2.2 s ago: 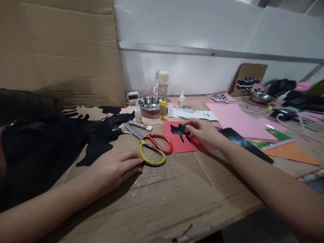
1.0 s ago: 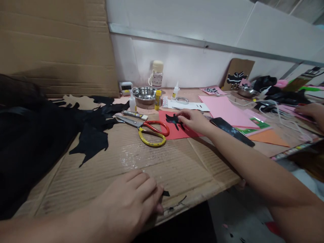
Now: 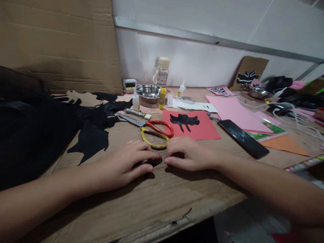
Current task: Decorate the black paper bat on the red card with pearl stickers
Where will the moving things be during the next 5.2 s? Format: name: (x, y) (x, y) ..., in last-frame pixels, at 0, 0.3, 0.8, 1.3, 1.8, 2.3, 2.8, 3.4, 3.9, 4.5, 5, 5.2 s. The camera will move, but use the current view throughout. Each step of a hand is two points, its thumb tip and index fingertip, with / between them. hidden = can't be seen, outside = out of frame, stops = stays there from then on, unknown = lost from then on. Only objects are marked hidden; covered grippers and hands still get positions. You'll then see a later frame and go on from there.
small black and pink paper strip: (151, 163) (151, 168) (151, 168) (150, 171) (151, 169) (151, 170) (151, 170) (147, 169) stops
metal tweezers: hidden hidden hidden hidden hidden (189, 96) (166, 139) (162, 162) (156, 162) (154, 164) (153, 169) (153, 168)
left hand: (153, 169)/(162, 163) (145, 172)/(158, 159) (146, 172)/(155, 162) (146, 183)/(154, 163) (147, 177)/(150, 167) (145, 172)/(151, 167) (150, 169)/(153, 163) (148, 173)/(152, 163) (145, 160)/(150, 161) stops
right hand: (164, 162)/(168, 166) (164, 163)/(166, 166) (163, 165)/(161, 166) (161, 170)/(156, 168) (185, 108)/(183, 112) (187, 99)/(188, 98) (164, 143)/(164, 125) (163, 165)/(158, 166) (159, 162)/(157, 165) (156, 161)/(157, 165) (156, 168)/(155, 169) (155, 168)/(156, 170)

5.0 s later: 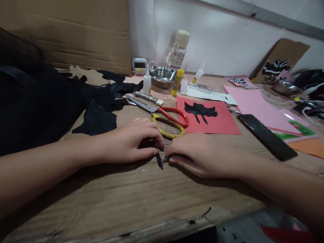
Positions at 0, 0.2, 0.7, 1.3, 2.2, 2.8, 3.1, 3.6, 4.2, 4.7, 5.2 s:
small black and pink paper strip: (159, 161) (159, 161) (159, 161) (159, 161) (160, 161) (161, 161) (160, 160) (162, 159) (163, 153) stops
metal tweezers: (166, 160) (166, 159) (167, 158) (167, 161) hidden hidden hidden hidden (171, 172) (204, 102) (201, 102)
left hand: (158, 151)/(161, 152) (158, 151)/(162, 151) (154, 153)/(162, 155) (156, 154)/(161, 155) (156, 154)/(161, 154) (155, 154)/(161, 155) (156, 154)/(163, 154) (159, 154)/(161, 159) (161, 144)/(166, 149) (157, 144)/(163, 149) (157, 143)/(163, 149)
right hand: (170, 159)/(168, 161) (168, 159)/(168, 162) (167, 155)/(169, 157) (167, 160)/(166, 161) (170, 158)/(168, 160) (171, 162)/(168, 161) (172, 158)/(170, 164) (172, 155)/(169, 158) (166, 174)/(161, 168) (187, 109)/(179, 105) (186, 83)/(182, 63)

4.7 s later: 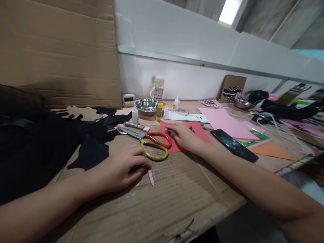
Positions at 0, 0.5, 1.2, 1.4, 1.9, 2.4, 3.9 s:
yellow glue stick: (159, 113) (159, 113) (162, 131) (155, 151) (151, 159) (176, 126) (154, 150)
yellow glue stick cap: (160, 105) (160, 105) (150, 131) (142, 152) (140, 163) (129, 136) (113, 135)
left hand: (145, 167)/(151, 171) (144, 167)/(151, 171) (142, 150)/(142, 128) (149, 158)/(147, 148) (150, 164)/(145, 171) (133, 136)/(136, 136) (142, 155)/(140, 151)
right hand: (169, 132)/(162, 129) (165, 112)/(160, 99) (162, 132)/(161, 127) (154, 156)/(149, 147) (152, 160)/(148, 159) (173, 129)/(169, 121) (162, 143)/(153, 144)

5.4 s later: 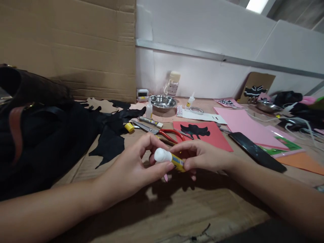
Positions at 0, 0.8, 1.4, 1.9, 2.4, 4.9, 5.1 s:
yellow glue stick: (172, 160) (170, 148) (172, 153) (180, 161) (179, 166) (179, 164) (180, 162)
left hand: (175, 164)/(166, 158) (167, 151)/(157, 147) (172, 158)/(162, 153) (155, 158)/(161, 161) (161, 207)/(166, 203) unknown
right hand: (180, 172)/(163, 156) (175, 165)/(164, 141) (171, 164)/(162, 144) (178, 165)/(173, 159) (177, 167)/(175, 166) (177, 158)/(177, 165) (178, 155)/(177, 162)

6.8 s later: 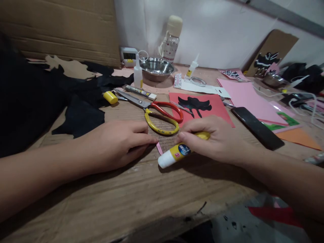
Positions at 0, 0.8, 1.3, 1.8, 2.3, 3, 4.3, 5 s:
small black and pink paper strip: (159, 148) (160, 154) (161, 159) (160, 156) (158, 143) stops
yellow glue stick: (182, 150) (186, 140) (177, 145) (176, 141) (178, 141) (175, 139) (176, 127) (178, 117)
left hand: (147, 142)/(163, 143) (145, 143)/(160, 146) (146, 141)/(158, 141) (154, 163)/(158, 164) (153, 165)/(157, 165) (154, 165)/(158, 165) (145, 158)/(150, 156) (148, 157)/(152, 156)
right hand: (177, 133)/(182, 146) (183, 122)/(184, 137) (174, 133)/(176, 143) (175, 129)/(179, 141) (177, 129)/(182, 141) (174, 129)/(177, 138) (178, 119)/(171, 122) (181, 107)/(174, 115)

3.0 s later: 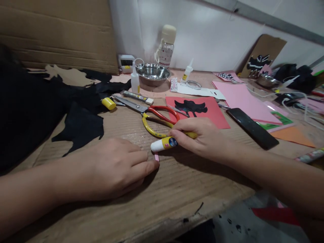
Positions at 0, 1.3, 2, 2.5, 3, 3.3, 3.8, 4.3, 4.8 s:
small black and pink paper strip: (156, 157) (156, 157) (156, 157) (155, 153) (154, 150) (154, 153) (153, 152) (152, 151) (151, 145)
yellow glue stick: (171, 142) (172, 130) (174, 120) (174, 109) (174, 109) (173, 110) (172, 112) (171, 119) (172, 160)
yellow glue stick cap: (108, 104) hidden hidden hidden hidden hidden (127, 138) (130, 147) (128, 145)
left hand: (151, 168)/(156, 168) (143, 161)/(148, 159) (145, 160)/(150, 159) (150, 158)/(141, 160) (150, 165)/(151, 161) (149, 157)/(151, 161) (152, 142)/(139, 145) (145, 146)/(151, 148) (147, 150)/(150, 147)
right hand: (170, 132)/(173, 141) (174, 122)/(167, 125) (176, 111)/(170, 119) (176, 111)/(171, 112) (176, 112)/(169, 111) (175, 112)/(169, 113) (174, 114)/(166, 112) (175, 119)/(168, 124) (176, 186)/(163, 157)

